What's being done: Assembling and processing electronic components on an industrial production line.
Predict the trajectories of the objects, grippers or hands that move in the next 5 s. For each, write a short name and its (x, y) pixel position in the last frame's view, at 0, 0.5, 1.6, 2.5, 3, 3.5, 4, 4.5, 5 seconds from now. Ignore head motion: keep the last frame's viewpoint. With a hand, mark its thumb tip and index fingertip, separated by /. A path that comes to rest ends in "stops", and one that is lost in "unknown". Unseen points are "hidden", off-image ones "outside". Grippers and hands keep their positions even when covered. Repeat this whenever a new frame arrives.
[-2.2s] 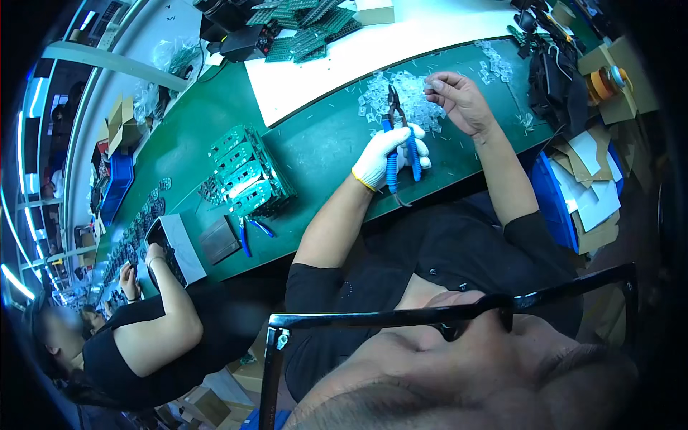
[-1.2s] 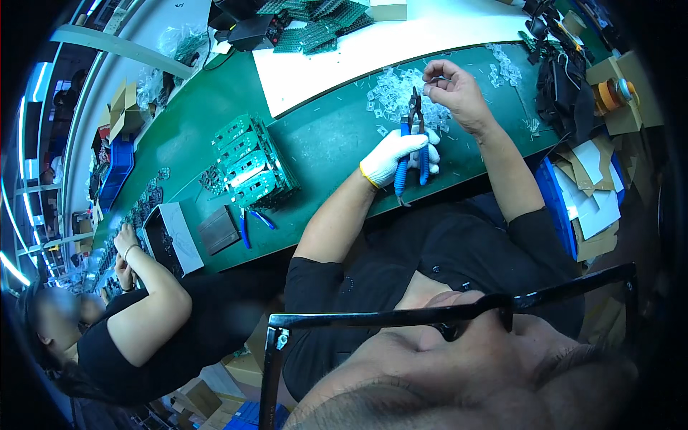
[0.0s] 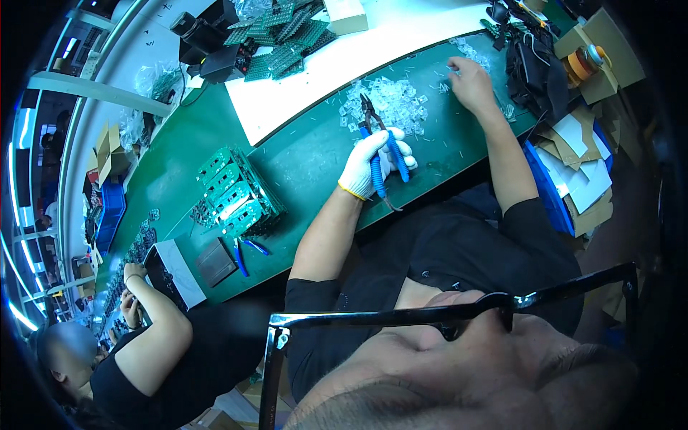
small clear plastic piece: (448, 70) (435, 79) (393, 92) hidden hidden hidden hidden hidden hidden
small clear plastic piece: hidden hidden hidden (445, 70) (391, 97) (389, 94) (394, 91) hidden hidden
small clear plastic piece: hidden hidden hidden hidden hidden hidden hidden (457, 56) (443, 60)
left hand: (380, 131)/(400, 134) (383, 134)/(402, 135) (395, 136)/(403, 143) (379, 131)/(400, 134) (390, 139)/(409, 142) (394, 140)/(411, 142) (385, 132)/(400, 137) (382, 134)/(399, 136) (391, 133)/(405, 136)
right hand: (450, 73)/(449, 64) (434, 80)/(431, 77) (393, 97)/(392, 90) (449, 70)/(444, 63) (390, 94)/(386, 94) (388, 93)/(387, 95) (393, 90)/(392, 89) (464, 56)/(457, 47) (444, 60)/(441, 53)

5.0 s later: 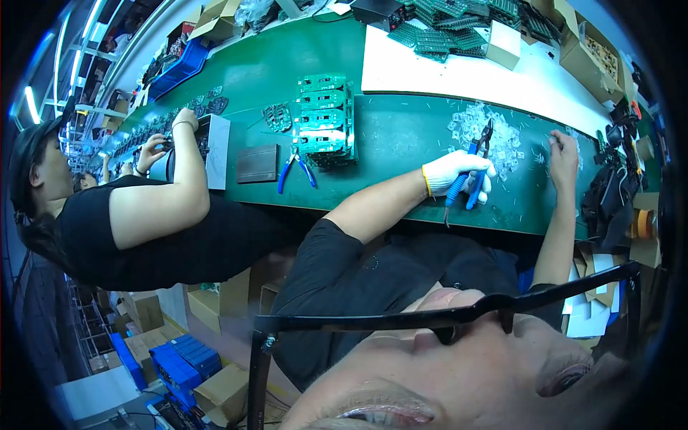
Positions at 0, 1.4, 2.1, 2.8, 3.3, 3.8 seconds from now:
small clear plastic piece: (553, 139) (504, 136) (503, 136) (501, 133) (507, 132) hidden
left hand: (484, 162)/(491, 173) (483, 167)/(491, 178) (486, 170)/(492, 181) (489, 175)/(493, 183) (488, 173)/(489, 182) (480, 159)/(490, 173)
right hand: (553, 139)/(554, 132) (504, 137)/(500, 125) (505, 137)/(511, 119) (503, 137)/(506, 127) (509, 135)/(512, 123) (562, 153)/(560, 138)

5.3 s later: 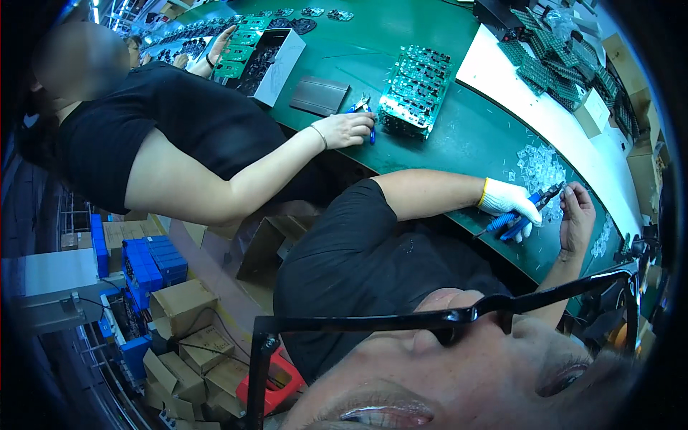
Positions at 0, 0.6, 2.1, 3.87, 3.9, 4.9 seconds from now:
small clear plastic piece: hidden hidden hidden (575, 199) (575, 199) (560, 187)
left hand: (537, 218)/(533, 228) (537, 224)/(531, 229) (530, 227)/(523, 228) (532, 202)/(532, 215) (532, 203)/(532, 215) (532, 215)/(530, 221)

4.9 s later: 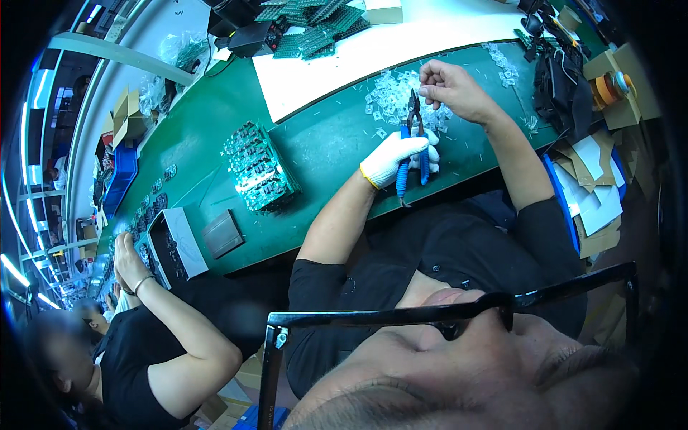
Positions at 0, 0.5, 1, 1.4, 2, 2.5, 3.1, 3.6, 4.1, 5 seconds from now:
small clear plastic piece: hidden hidden hidden hidden hidden (471, 50) (429, 91) (421, 94) (423, 94) (428, 90)
left hand: (425, 139)/(434, 140) (426, 141)/(429, 145) (407, 124)/(424, 129) (408, 124)/(425, 130) (408, 126)/(425, 131) (409, 127)/(425, 132) (423, 141)/(434, 143) (424, 143)/(434, 145) (430, 144)/(433, 150) (420, 132)/(428, 140)
right hand: (420, 89)/(421, 84) (422, 90)/(425, 83) (479, 54)/(480, 45) (480, 51)/(481, 48) (476, 47)/(482, 45) (473, 54)/(470, 48) (433, 89)/(429, 80) (423, 97)/(421, 90) (425, 96)/(426, 90) (429, 92)/(429, 87)

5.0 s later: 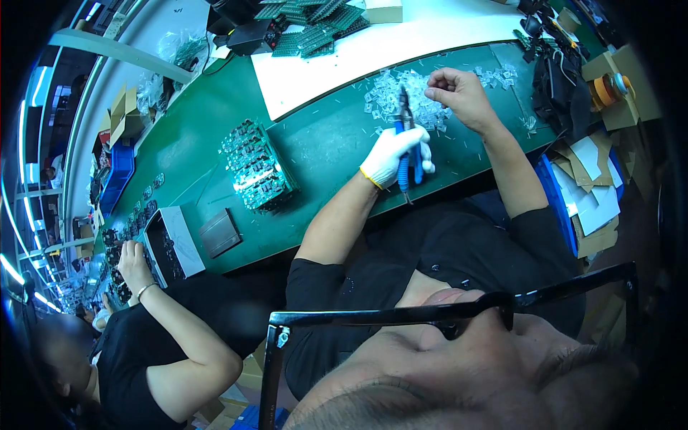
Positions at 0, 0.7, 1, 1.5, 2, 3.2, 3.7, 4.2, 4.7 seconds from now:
small clear plastic piece: hidden hidden (463, 75) (419, 90) (429, 84) (419, 87) hidden hidden hidden
small clear plastic piece: hidden hidden hidden hidden hidden hidden (477, 78) (475, 76) (430, 93)
left hand: (418, 131)/(426, 138) (417, 125)/(428, 131) (420, 125)/(430, 132) (416, 131)/(428, 136) (419, 134)/(432, 138) (412, 121)/(426, 130) (406, 122)/(423, 129) (410, 126)/(424, 130) (417, 134)/(432, 141)
right hand: (427, 91)/(427, 86) (469, 67)/(468, 64) (460, 69)/(458, 65) (423, 88)/(417, 82) (426, 81)/(421, 78) (421, 91)/(420, 84) (478, 80)/(474, 74) (478, 79)/(475, 70) (432, 91)/(429, 68)

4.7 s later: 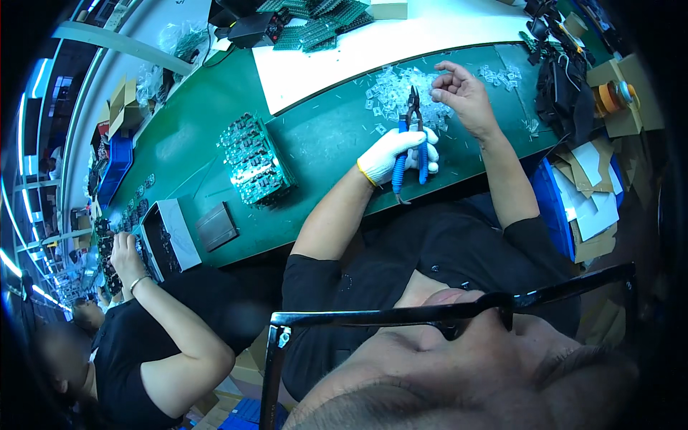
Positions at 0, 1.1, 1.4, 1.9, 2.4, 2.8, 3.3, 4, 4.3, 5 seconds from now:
blue-handled cutting pliers: (412, 130) (396, 125) (402, 124) (410, 129) (414, 130) (412, 131) (408, 124) (409, 125) (416, 126) (410, 127)
small clear plastic piece: hidden hidden (478, 64) (456, 78) (426, 88) (426, 88) hidden hidden hidden hidden
small clear plastic piece: hidden hidden hidden hidden hidden hidden hidden (478, 59) (458, 67) (419, 85)
left hand: (419, 133)/(434, 140) (403, 120)/(420, 128) (407, 121)/(424, 129) (416, 131)/(434, 137) (423, 138)/(437, 142) (429, 142)/(429, 147) (415, 121)/(429, 130) (422, 119)/(433, 130) (425, 124)/(437, 133) (419, 131)/(431, 137)
right hand: (436, 90)/(434, 67) (424, 92)/(425, 77) (477, 64)/(479, 56) (456, 77)/(450, 70) (426, 90)/(427, 83) (429, 88)/(432, 81) (472, 66)/(473, 61) (476, 56)/(476, 51) (455, 72)/(450, 64) (419, 85)/(413, 79)

